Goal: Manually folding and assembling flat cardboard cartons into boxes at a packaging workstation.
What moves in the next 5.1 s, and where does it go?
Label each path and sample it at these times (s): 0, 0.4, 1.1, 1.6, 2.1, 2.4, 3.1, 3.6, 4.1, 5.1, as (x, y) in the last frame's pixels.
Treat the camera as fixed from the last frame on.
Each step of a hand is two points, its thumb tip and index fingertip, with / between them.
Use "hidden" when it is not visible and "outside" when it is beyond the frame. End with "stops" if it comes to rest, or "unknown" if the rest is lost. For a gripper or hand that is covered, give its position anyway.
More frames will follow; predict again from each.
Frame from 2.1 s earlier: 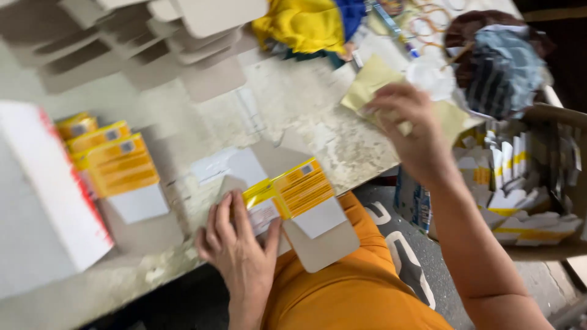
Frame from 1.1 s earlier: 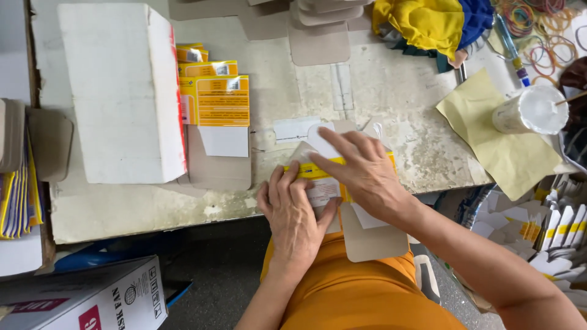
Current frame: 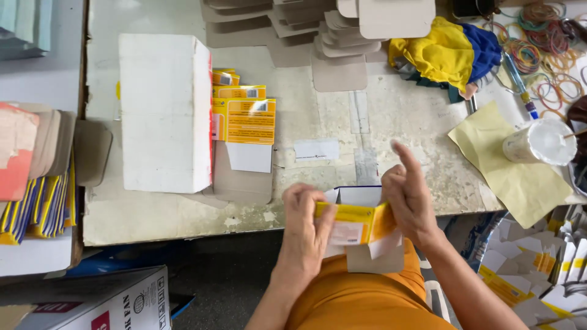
white block with red edge: (165, 114) (165, 114) (159, 109) (174, 105) stops
yellow and white carton: (360, 225) (305, 155) (232, 99) stops
yellow and white carton: hidden hidden hidden (408, 55) (377, 195) (375, 207) (368, 206) (372, 207) (356, 210) (360, 199)
left hand: (325, 202)/(327, 202) (233, 137)/(143, 86) (207, 133)/(154, 88) (324, 125)/(308, 91) (350, 207)/(348, 162) (353, 208)/(354, 161) (358, 199)/(362, 197) (344, 200)/(315, 159) (335, 209)/(324, 179) (357, 217)/(329, 192)
right hand: (385, 183)/(403, 143) (322, 126)/(338, 54) unknown

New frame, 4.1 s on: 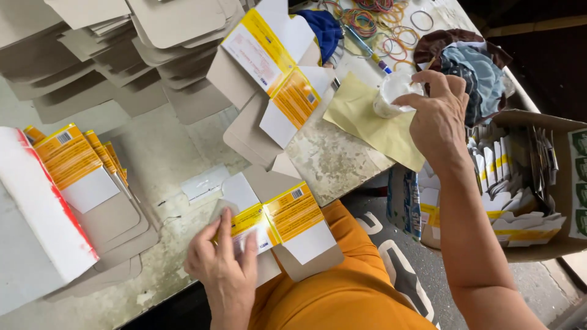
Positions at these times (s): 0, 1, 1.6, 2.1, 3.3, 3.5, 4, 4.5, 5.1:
white block with red edge: (32, 225) (32, 225) (32, 225) (32, 225) outside outside outside stops
yellow and white carton: (271, 225) (266, 216) (251, 228) (263, 245) (90, 170) stops
yellow and white carton: (280, 81) (280, 81) (280, 81) (280, 81) (280, 81) (280, 81) (252, 140) (240, 216) (249, 221)
left hand: (246, 235)/(221, 212) (270, 234)/(229, 225) (221, 250)/(216, 243) (208, 259)/(214, 251) (27, 226)/outside (69, 217)/outside (182, 172)/(185, 146) (192, 205)/(192, 173) (206, 231)/(227, 191)
right hand: (425, 108)/(400, 100) (272, 197)/(235, 192) (264, 199)/(279, 150) (285, 178)/(294, 136) (83, 145)/(54, 78) (150, 137)/(107, 80) (285, 159)/(260, 141) (282, 190)/(293, 136) (289, 176)/(288, 142)

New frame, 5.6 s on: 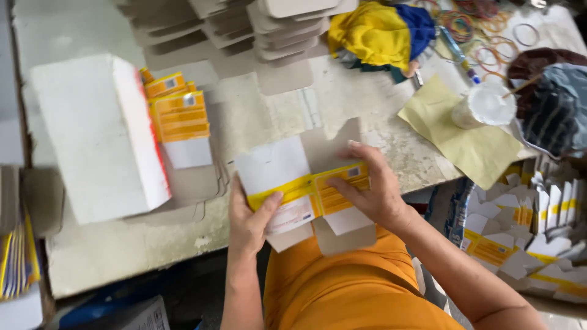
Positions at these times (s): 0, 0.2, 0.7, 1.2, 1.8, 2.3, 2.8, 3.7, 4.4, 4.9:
white block with red edge: (99, 139) (99, 139) (99, 139) (99, 139) (99, 139) (99, 139) (99, 139) (83, 132) (96, 131) (103, 131)
yellow and white carton: (310, 191) (319, 195) (321, 195) (315, 191) (312, 192) (317, 193) (320, 214) (206, 127) (178, 115) (178, 115)
yellow and white carton: hidden hidden outside hidden hidden hidden hidden hidden hidden (315, 132)
left hand: (277, 195)/(265, 171) (283, 200)/(251, 167) (298, 204)/(281, 177) (315, 209)/(280, 176) (316, 208)/(280, 189) (299, 206)/(295, 195) (277, 210)/(286, 205) (146, 148)/(62, 124) (150, 149)/(82, 123) (262, 164)/(240, 131)
right hand: (333, 181)/(356, 142) (339, 185)/(354, 129) (514, 135)/(487, 117) (363, 146)/(345, 142) (308, 182)/(279, 166) (338, 169)/(364, 127) (360, 158)/(374, 122) (225, 88)/(222, 17) (192, 9)/outside (344, 150)/(360, 76)

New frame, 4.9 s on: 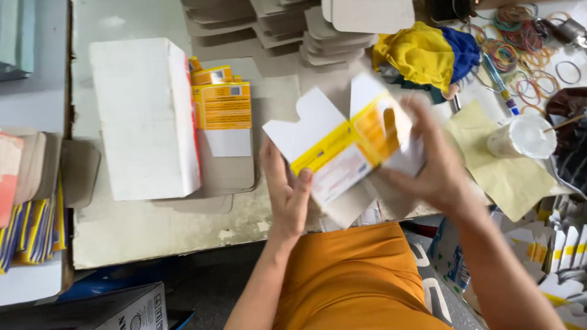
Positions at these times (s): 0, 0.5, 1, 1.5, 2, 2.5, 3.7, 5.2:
yellow and white carton: (350, 142) (357, 194) (362, 203) (348, 200) (347, 200) (347, 197) (350, 225) (225, 103)
left hand: (308, 170)/(287, 134) (342, 194)/(342, 192) (330, 201)/(299, 160) (330, 209)/(314, 180) (341, 213)/(314, 179) (344, 211)/(314, 187) (316, 205)/(318, 203) (218, 148)/(174, 120)
right hand: (385, 164)/(414, 93) (386, 166)/(391, 138) (385, 191)/(413, 136) (547, 152)/(525, 134) (403, 159)/(383, 155) (352, 177)/(323, 165) (384, 179)/(407, 134) unknown

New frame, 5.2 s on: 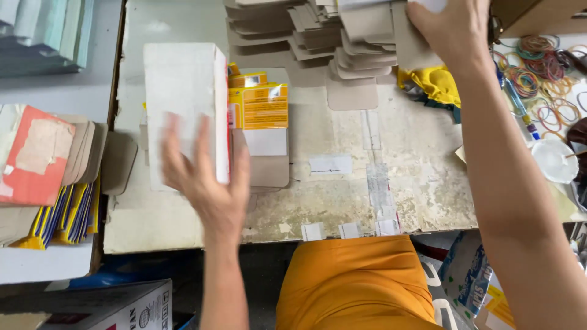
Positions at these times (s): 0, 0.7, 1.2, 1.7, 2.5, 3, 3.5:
yellow and white carton: hidden (378, 205) (365, 215) (358, 214) (360, 209) (363, 206) (365, 217)
left hand: (251, 152)/(215, 122) (360, 194)/(364, 204) (340, 207)/(323, 171) (328, 204)/(324, 174) (359, 223)/(332, 186) (358, 222)/(331, 197) (350, 218)/(350, 211)

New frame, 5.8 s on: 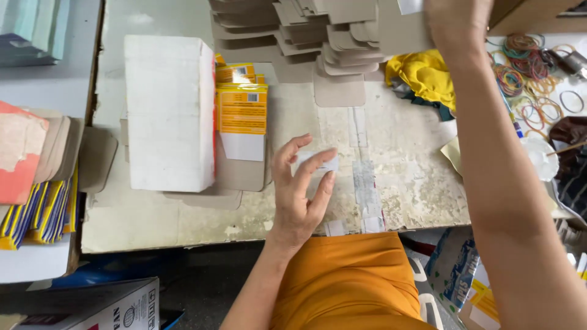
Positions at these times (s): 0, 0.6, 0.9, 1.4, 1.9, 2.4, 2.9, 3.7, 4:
yellow and white carton: hidden (368, 205) (364, 209) (373, 211) (361, 207) (358, 210) (355, 208) (364, 209) (369, 215)
left hand: (330, 175)/(326, 157) (339, 187)/(341, 155) (329, 178)/(344, 149) (349, 192)/(359, 197) (331, 196)/(319, 170) (330, 197)/(323, 173) (350, 218)/(325, 186) (341, 207)/(335, 196) (355, 211)/(355, 192)

